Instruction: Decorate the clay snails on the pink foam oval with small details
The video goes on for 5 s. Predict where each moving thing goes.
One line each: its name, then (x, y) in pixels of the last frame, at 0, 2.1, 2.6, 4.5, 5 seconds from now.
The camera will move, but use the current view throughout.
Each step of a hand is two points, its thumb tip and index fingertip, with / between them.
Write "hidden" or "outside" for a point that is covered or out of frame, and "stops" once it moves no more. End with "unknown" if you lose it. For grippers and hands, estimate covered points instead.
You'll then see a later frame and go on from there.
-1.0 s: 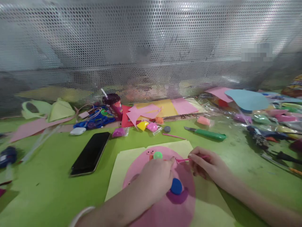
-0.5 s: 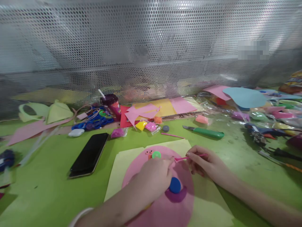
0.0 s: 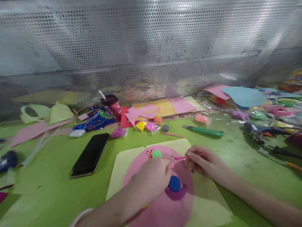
thin pink sculpting stick: (188, 157) (165, 164) (163, 163) (164, 156) (163, 156)
left hand: (170, 165)/(175, 164) (147, 191)/(152, 205) (144, 194)/(149, 202) unknown
right hand: (186, 152)/(190, 160) (158, 163)/(165, 169) (158, 162)/(165, 167) (160, 146)/(165, 157) (158, 152)/(163, 162)

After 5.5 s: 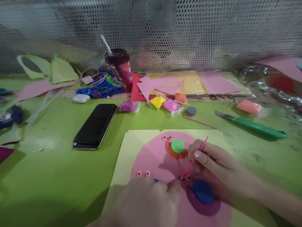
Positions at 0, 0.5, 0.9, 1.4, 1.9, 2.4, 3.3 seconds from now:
thin pink sculpting stick: (196, 156) (196, 156) (196, 156) (208, 125) (206, 131) (201, 130) (199, 127)
left hand: (159, 200)/(173, 191) (161, 201)/(172, 191) (159, 201)/(172, 192) (148, 147)/(150, 142) (183, 153)/(175, 148) (174, 154)/(179, 155) (175, 167)/(188, 165)
right hand: (192, 150)/(193, 162) (194, 149)/(195, 161) (194, 148)/(193, 161) (216, 123)/(209, 126) (208, 136)/(197, 128) (201, 134)/(199, 133) (207, 135)/(202, 137)

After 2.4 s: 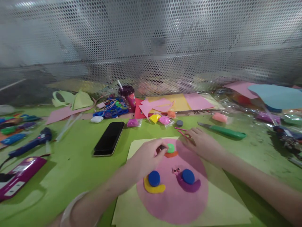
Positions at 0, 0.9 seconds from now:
left hand: (164, 149)/(168, 151) (166, 159)/(175, 159)

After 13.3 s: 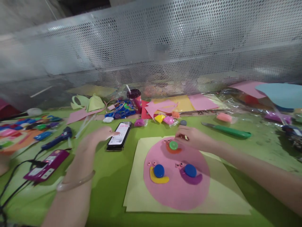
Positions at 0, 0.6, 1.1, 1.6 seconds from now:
left hand: (121, 135)/(109, 137) (121, 130)/(111, 135) (123, 134)/(111, 136) (121, 120)/(116, 127)

